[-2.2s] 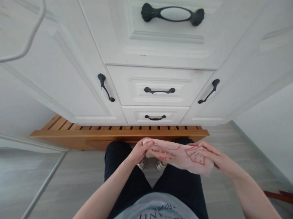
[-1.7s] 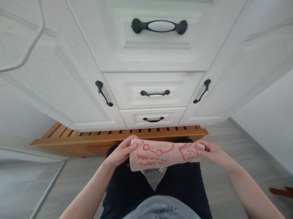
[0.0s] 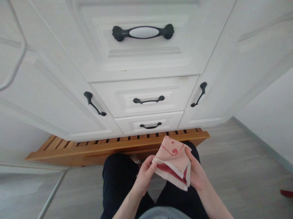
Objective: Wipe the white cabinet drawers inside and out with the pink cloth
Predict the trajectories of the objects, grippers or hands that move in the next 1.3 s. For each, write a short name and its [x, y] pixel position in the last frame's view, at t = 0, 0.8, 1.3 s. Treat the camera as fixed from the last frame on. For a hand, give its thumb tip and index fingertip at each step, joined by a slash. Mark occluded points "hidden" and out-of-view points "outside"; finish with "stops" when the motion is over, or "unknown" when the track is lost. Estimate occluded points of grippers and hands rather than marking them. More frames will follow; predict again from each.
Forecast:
pink patterned cloth: [173, 162] [176, 159] [181, 154]
left hand: [157, 162]/[159, 163] [153, 157]/[149, 157] [130, 156]/[133, 185]
right hand: [183, 147]/[169, 149] [187, 148]/[174, 147] [188, 148]/[178, 147]

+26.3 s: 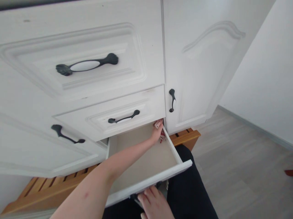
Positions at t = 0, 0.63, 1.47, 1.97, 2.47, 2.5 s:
pink patterned cloth: hidden [169, 161] [154, 129] [138, 135] [119, 143] [120, 143]
right hand: [140, 215]/[139, 198] [143, 211]/[138, 197] [141, 200]/[140, 197] [143, 203]/[138, 196] [148, 204]/[138, 197] [148, 203]/[139, 197]

